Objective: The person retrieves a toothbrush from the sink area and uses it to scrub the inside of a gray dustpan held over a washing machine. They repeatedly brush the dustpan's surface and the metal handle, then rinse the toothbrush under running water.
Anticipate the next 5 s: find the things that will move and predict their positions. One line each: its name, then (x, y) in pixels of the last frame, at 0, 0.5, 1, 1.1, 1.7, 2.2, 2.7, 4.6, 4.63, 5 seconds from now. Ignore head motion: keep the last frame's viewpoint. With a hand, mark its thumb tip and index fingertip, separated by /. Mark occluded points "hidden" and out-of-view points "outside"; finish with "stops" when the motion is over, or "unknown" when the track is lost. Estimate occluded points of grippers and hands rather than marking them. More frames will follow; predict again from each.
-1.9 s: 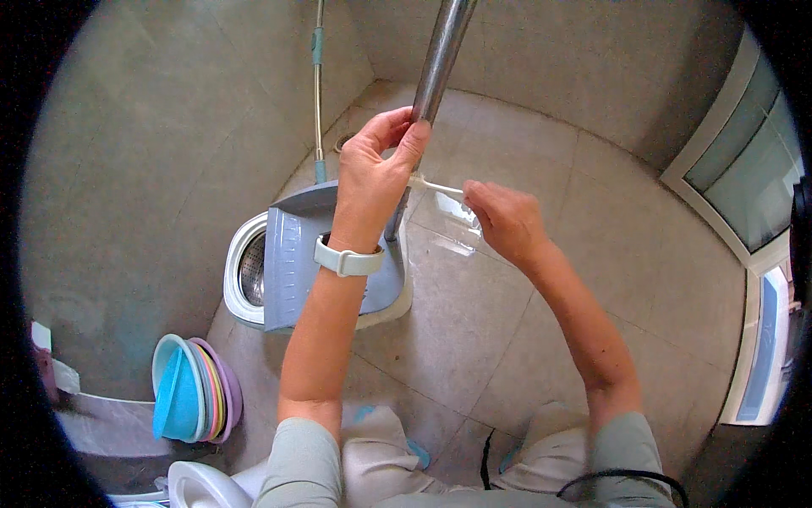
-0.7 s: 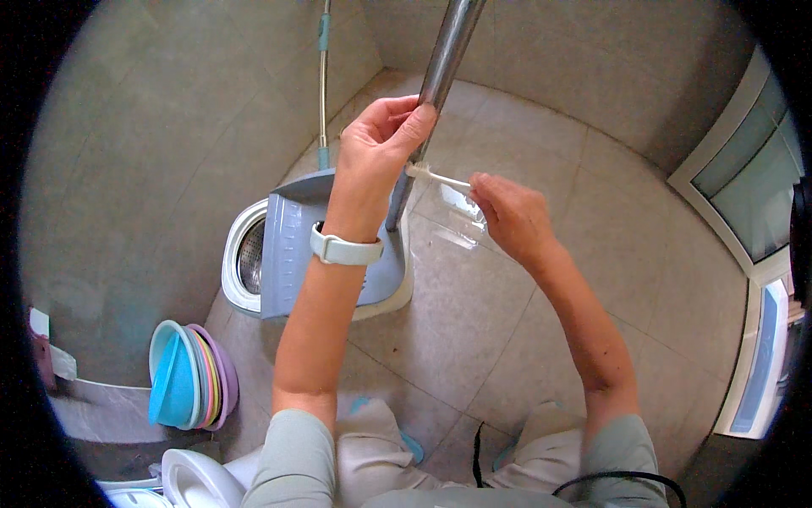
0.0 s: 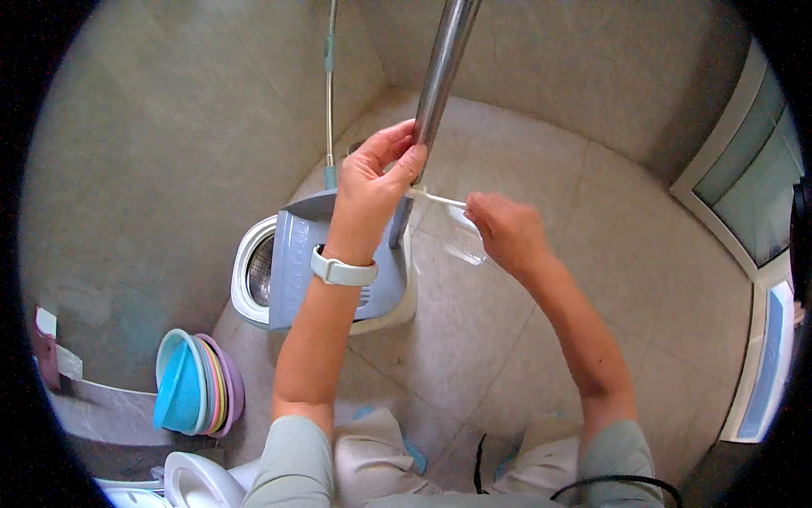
white toothbrush: (458, 203) (449, 212) (449, 214) (449, 214) (444, 211) (457, 220) (434, 240) (414, 283) (415, 279) (414, 254)
left hand: (421, 142)/(420, 123) (462, 9)/outside outside outside (447, 60)/(446, 72) outside/(485, 10) (443, 137)/(432, 134) (379, 246)/(388, 217) stops
right hand: (469, 210)/(475, 206) (461, 218)/(464, 216) (458, 219)/(462, 217) (458, 220)/(463, 216) (459, 219)/(462, 217) (467, 226)/(478, 225) (445, 243)/(446, 239) (416, 259)/(404, 287) (418, 252)/(404, 281) (418, 238)/(406, 267)

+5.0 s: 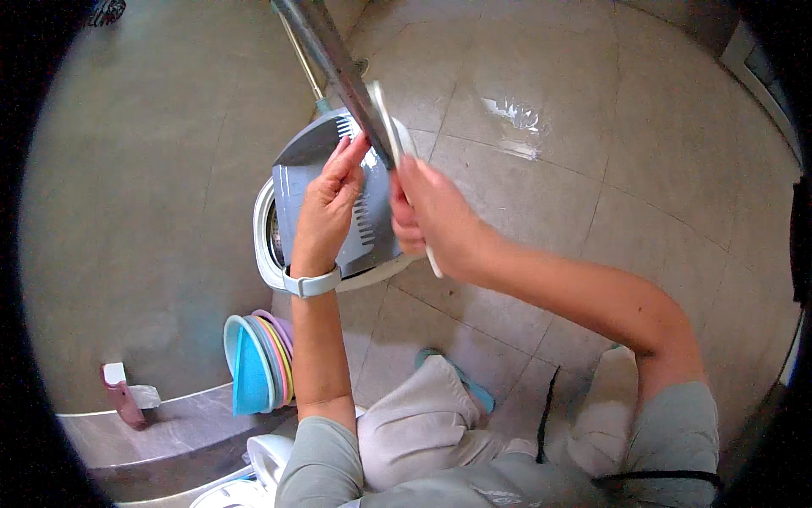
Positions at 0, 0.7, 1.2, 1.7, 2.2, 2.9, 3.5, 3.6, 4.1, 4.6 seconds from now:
white toothbrush: (401, 165) (355, 175) (363, 174) (426, 99) (397, 34) (435, 96) stops
left hand: (360, 167)/(366, 130) (227, 194)/(220, 172) (252, 207)/(253, 188) (286, 181)/(296, 162) (237, 103)/(255, 72) (350, 75)/(334, 53) (350, 71)/(333, 51) (352, 75)/(333, 51) (351, 70)/(335, 50) (350, 74)/(330, 43)
right hand: (400, 142)/(396, 185) (360, 193)/(349, 186) (371, 189)/(355, 181) (473, 84)/(420, 78) (455, 39)/(397, 34) (462, 97)/(410, 101) (464, 91)/(410, 96) (465, 90)/(411, 96) (462, 93)/(417, 95) (459, 98)/(420, 98)

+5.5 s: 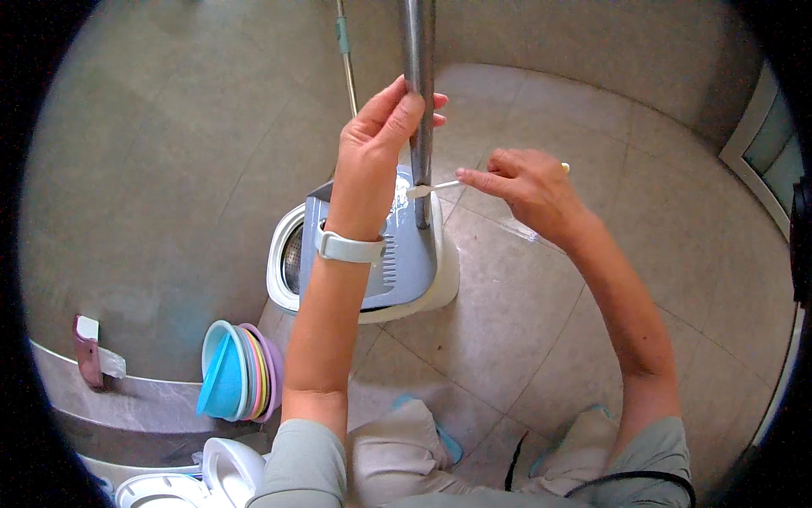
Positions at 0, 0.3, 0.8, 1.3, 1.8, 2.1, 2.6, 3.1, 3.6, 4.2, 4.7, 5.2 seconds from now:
white toothbrush: (472, 180) (471, 181) (471, 180) (456, 139) (469, 210) (502, 150) (462, 239) (476, 208) (525, 150) (478, 196) (471, 156) (454, 145)
left hand: (410, 91)/(425, 75) (408, 95)/(425, 79) (406, 90)/(426, 78) (303, 143)/(333, 128) (277, 179)/(289, 157) (271, 192)/(278, 173) (304, 190)/(310, 170) (324, 189)/(330, 170) (357, 193)/(364, 177) (358, 181)/(363, 162) (356, 184)/(359, 164) (351, 169)/(357, 151)
right hand: (495, 182)/(466, 178) (495, 182)/(464, 179) (495, 178)/(461, 176) (511, 143)/(466, 123) (498, 221)/(474, 196) (520, 199)/(499, 172) (484, 259)/(464, 234) (518, 218)/(474, 195) (547, 170)/(509, 157) (492, 181)/(490, 178) (472, 165)/(474, 161) (457, 161)/(464, 159)

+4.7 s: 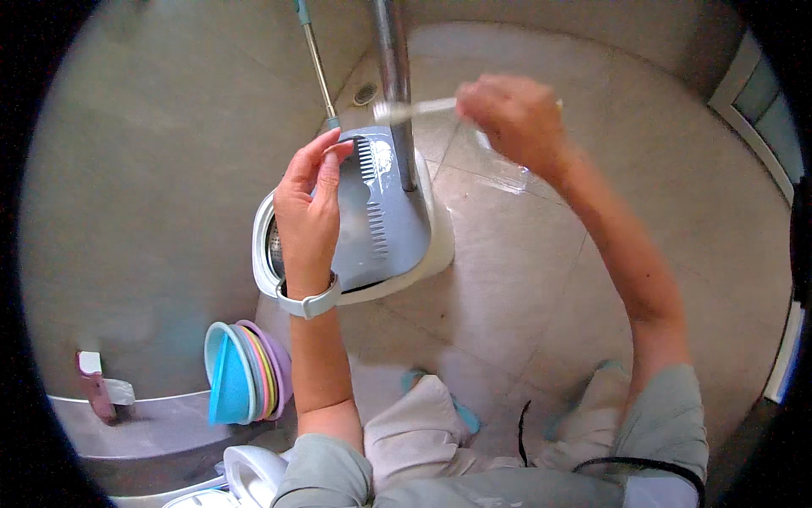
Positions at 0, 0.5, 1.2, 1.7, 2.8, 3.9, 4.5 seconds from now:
white toothbrush: (457, 104) (436, 95) (467, 150) (384, 194) (392, 192) (427, 206) (409, 103)
gray dustpan with long metal handle: (362, 210) (362, 210) (344, 214) (347, 205) (347, 213) (374, 196) (360, 216)
left hand: (331, 151)/(332, 129) (322, 132)/(327, 113) (354, 117)/(343, 97) (350, 131)/(346, 113) (371, 128)/(360, 118) (328, 50)/(316, 20) (354, 85)/(332, 49)
right hand: (459, 114)/(461, 109) (442, 112)/(449, 109) (466, 156)/(461, 174) (396, 179)/(379, 216) (396, 186)/(391, 216) (435, 199)/(431, 228) (435, 109)/(436, 155)

